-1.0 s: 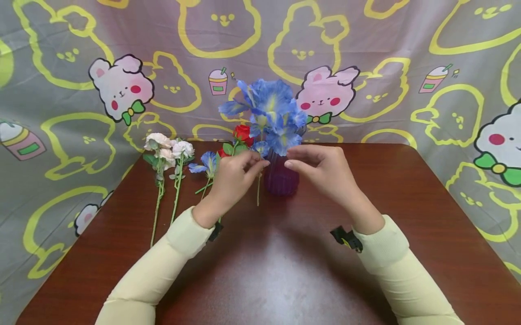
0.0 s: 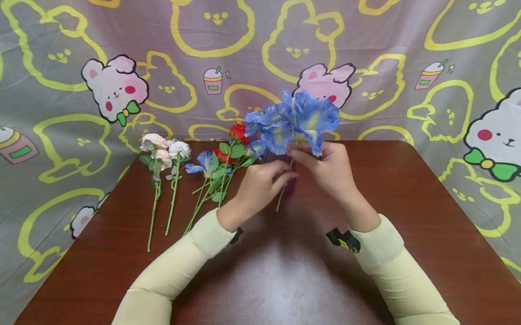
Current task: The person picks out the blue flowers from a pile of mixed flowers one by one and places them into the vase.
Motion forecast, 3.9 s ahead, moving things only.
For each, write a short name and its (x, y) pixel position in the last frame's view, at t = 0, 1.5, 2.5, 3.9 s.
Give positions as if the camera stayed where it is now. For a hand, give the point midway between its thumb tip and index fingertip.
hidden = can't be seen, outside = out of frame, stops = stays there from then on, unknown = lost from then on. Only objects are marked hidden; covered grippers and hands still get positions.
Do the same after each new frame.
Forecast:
blue iris flower: (308, 130) (323, 114) (354, 87) (395, 59)
left hand: (294, 175) (269, 161) (276, 154) (275, 156)
right hand: (291, 150) (311, 136) (337, 107) (368, 70)

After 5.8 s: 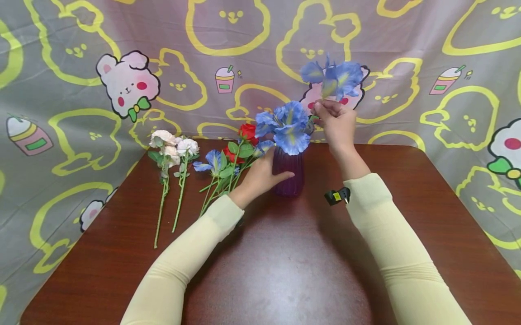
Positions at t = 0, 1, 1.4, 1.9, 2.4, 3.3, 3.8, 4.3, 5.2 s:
blue iris flower: (330, 89) (305, 96) (303, 97) (303, 98) (304, 100) (308, 102) stops
right hand: (315, 103) (302, 114) (301, 114) (302, 113) (304, 115) (314, 124) (305, 140) (296, 145) (294, 146)

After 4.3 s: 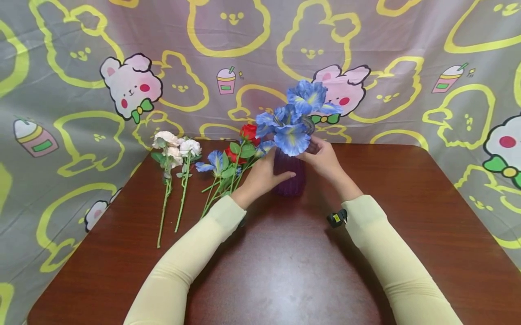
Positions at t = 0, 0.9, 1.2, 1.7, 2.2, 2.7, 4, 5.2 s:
red rose: (240, 152) (240, 152) (240, 152) (240, 152) (240, 152) (240, 152) (238, 150) (191, 145)
left hand: (286, 155) (286, 156) (287, 156) (283, 156) (253, 164) (233, 187) (230, 194) (185, 183)

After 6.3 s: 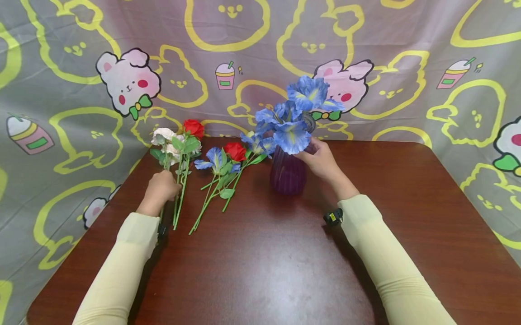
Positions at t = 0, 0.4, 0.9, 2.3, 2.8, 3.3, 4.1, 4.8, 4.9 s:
red rose: (182, 153) (190, 157) (195, 162) (199, 154) stops
red rose: (225, 171) (225, 171) (225, 171) (224, 170) (221, 161) (198, 148) (178, 156) stops
left hand: (174, 191) (177, 192) (179, 189) (207, 199) (209, 189) (193, 179) (175, 187) stops

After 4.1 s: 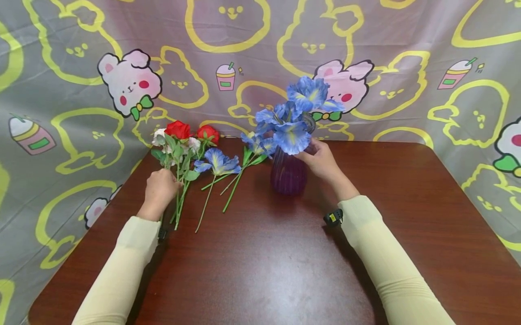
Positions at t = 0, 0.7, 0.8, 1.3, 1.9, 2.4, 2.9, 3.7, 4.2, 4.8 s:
blue iris flower: (217, 168) (217, 168) (217, 168) (217, 168) (217, 168) (217, 168) (217, 168) (217, 164) (218, 157) (217, 134)
left hand: (176, 187) (176, 190) (176, 190) (175, 187) (197, 172) (208, 190) (205, 204) (201, 201) (202, 195) (211, 173)

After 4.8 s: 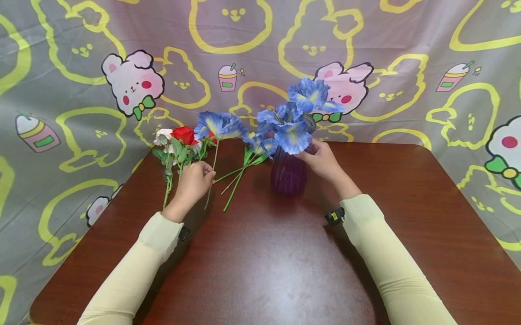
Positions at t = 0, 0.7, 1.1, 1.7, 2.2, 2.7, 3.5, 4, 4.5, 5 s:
blue iris flower: (219, 134) (226, 117) (223, 110) (255, 104) (301, 110) (324, 119) (330, 121) (340, 118) (366, 102) (396, 75)
left hand: (212, 172) (223, 159) (224, 154) (252, 152) (285, 157) (302, 165) (308, 168) (303, 169) (282, 158) (284, 146)
right hand: (294, 145) (296, 146) (304, 142) (319, 134) (312, 138) (314, 137) (318, 139) (323, 135) (346, 120) (366, 94)

